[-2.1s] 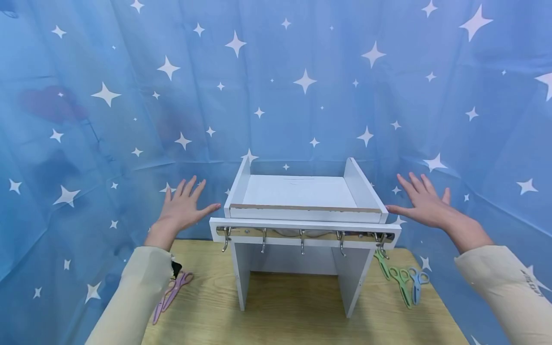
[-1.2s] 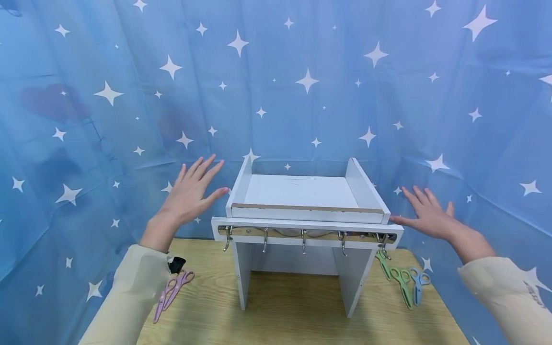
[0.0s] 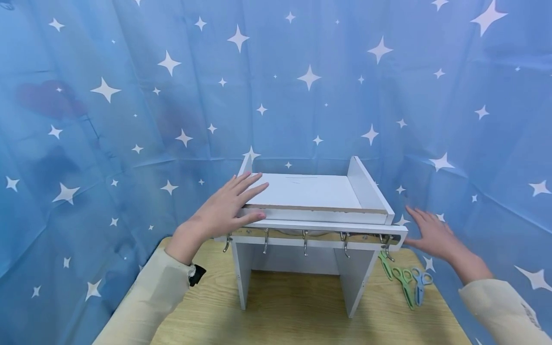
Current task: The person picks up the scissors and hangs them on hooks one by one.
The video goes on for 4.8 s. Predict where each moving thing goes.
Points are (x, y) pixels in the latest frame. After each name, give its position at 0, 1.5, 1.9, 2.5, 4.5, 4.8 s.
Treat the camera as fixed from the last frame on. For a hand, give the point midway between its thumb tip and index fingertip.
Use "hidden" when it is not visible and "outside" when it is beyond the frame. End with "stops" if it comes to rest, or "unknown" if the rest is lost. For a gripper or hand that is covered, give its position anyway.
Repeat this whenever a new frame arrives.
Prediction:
light blue scissors: (421, 285) (421, 285) (418, 283) (420, 283) hidden (423, 272)
right hand: (409, 223) (423, 263) (427, 275) (430, 296) unknown

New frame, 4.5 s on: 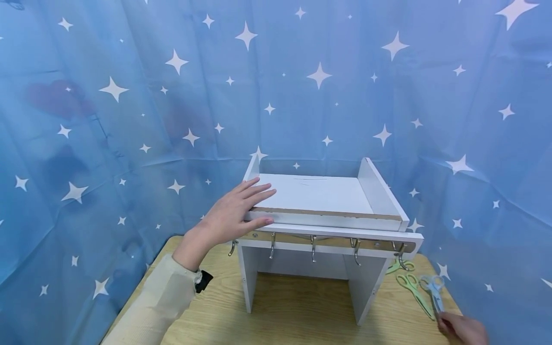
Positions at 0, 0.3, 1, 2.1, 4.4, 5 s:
light blue scissors: hidden (439, 281) (448, 252) (454, 248) hidden (395, 279)

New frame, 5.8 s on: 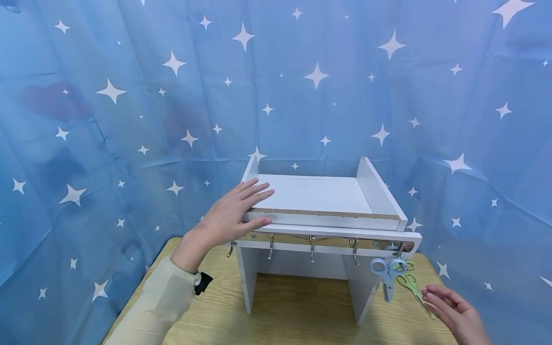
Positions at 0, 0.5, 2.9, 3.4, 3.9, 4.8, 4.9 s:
light green scissors: (414, 291) (414, 291) hidden hidden (435, 260) (442, 244) (443, 243)

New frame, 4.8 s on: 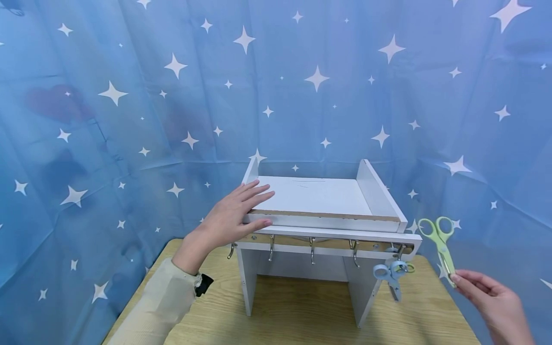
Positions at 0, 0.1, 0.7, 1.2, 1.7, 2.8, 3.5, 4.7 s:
light green scissors: (442, 245) (443, 245) (451, 238) (435, 249) (401, 263) (359, 283) (359, 283) (348, 273)
right hand: (457, 272) (459, 271) (466, 272) (449, 283) (422, 298) (392, 311) (391, 311) (430, 282)

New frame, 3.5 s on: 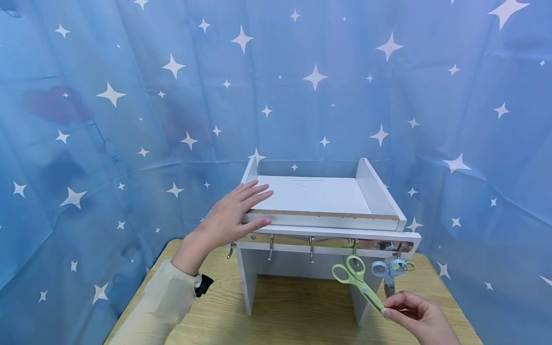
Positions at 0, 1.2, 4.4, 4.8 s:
light green scissors: (359, 282) (347, 272) stops
light green scissors: hidden hidden (395, 273) (406, 259)
right hand: (391, 310) (430, 280) (405, 282) (413, 270)

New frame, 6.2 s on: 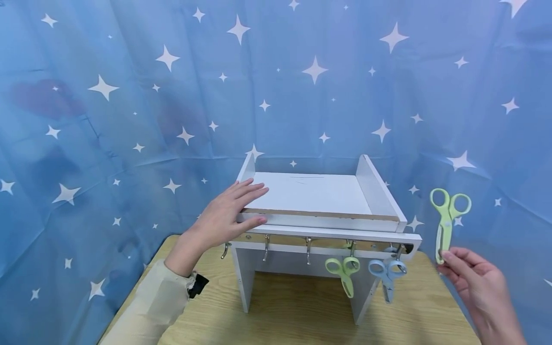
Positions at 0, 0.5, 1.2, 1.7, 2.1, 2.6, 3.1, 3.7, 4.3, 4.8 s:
light green scissors: (446, 219) (431, 226) (354, 260) (316, 284) (310, 286) (312, 284) (311, 284) (312, 282) (307, 275) (307, 275)
right hand: (450, 252) (436, 267) (377, 303) (348, 319) (343, 318) (343, 317) (341, 317) (341, 315) (346, 315) (362, 308)

